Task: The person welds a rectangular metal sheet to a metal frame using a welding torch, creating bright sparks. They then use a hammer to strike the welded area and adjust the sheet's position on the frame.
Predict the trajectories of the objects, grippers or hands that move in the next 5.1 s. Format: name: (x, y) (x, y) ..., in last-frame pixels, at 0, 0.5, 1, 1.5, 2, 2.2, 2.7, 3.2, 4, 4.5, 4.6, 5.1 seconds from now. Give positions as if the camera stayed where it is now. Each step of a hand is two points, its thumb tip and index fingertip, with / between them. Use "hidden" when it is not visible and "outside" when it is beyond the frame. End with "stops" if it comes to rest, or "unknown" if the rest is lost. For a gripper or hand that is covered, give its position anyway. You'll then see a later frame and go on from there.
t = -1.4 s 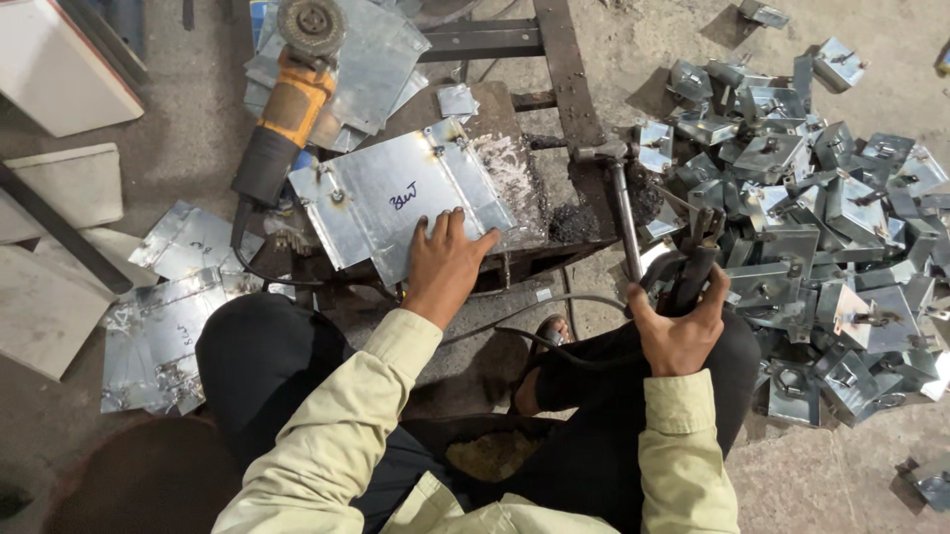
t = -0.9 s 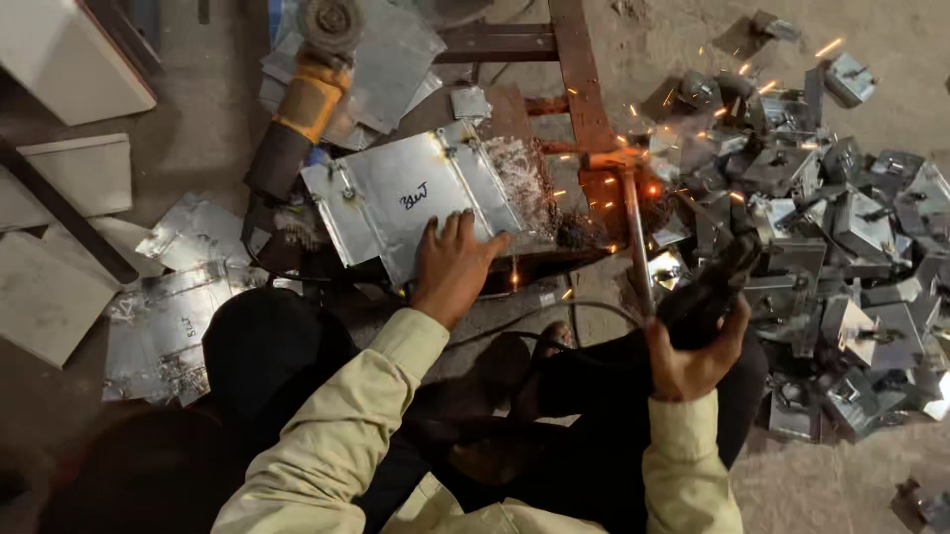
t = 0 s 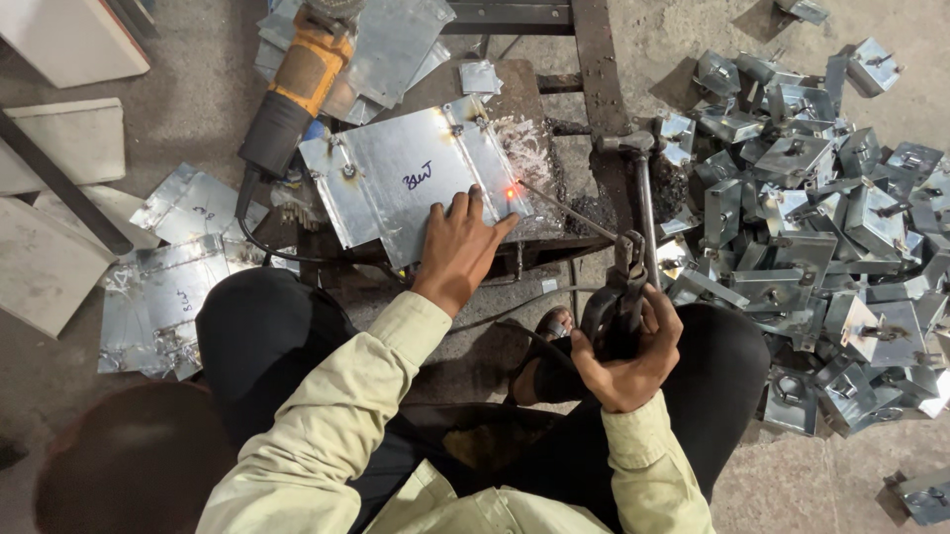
black welding electrode holder with rod: (625, 289) (619, 287) (607, 288) (597, 290) (605, 289) (615, 288) (620, 287) (856, 324) (776, 406) stops
left hand: (478, 230)/(517, 213) (476, 232)/(516, 209) (473, 234)/(516, 210) (465, 232)/(515, 210) (473, 238)/(513, 210) (467, 238)/(509, 210) (473, 234)/(509, 211) (472, 236)/(495, 197) (415, 267)/(444, 219) (480, 276)/(484, 235) (483, 274)/(491, 238) (499, 267)/(499, 234)
right hand: (580, 334)/(651, 286) (573, 327)/(640, 283) (566, 329)/(632, 283) (558, 334)/(621, 285) (562, 334)/(630, 283) (568, 333)/(637, 283) (573, 332)/(643, 282) (814, 359)/(840, 330) (542, 235)/(542, 206) (521, 229)/(520, 217) stops

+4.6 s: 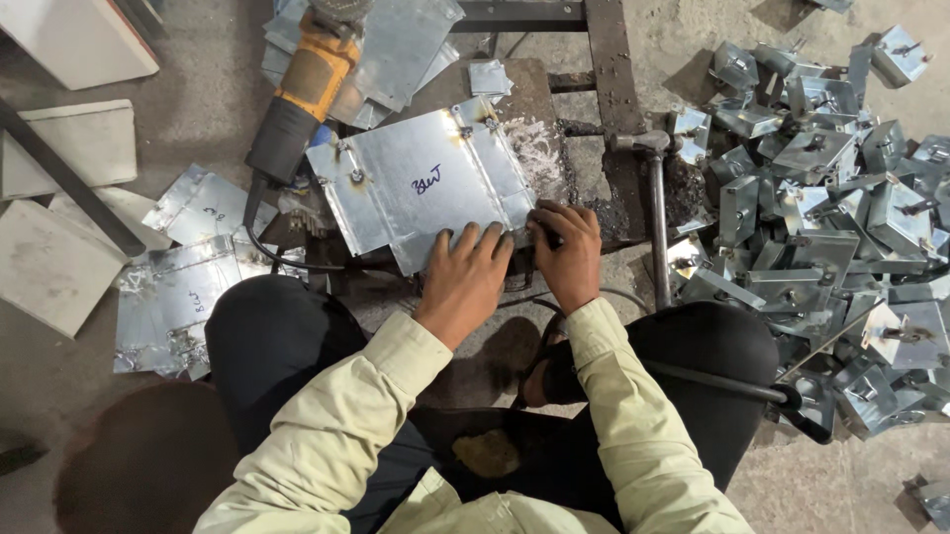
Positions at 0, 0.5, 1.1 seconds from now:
left hand: (496, 271)/(504, 235) (512, 264)/(513, 231) (484, 244)/(487, 210)
right hand: (535, 226)/(534, 213) (534, 221)/(534, 210) (529, 220)/(558, 199)

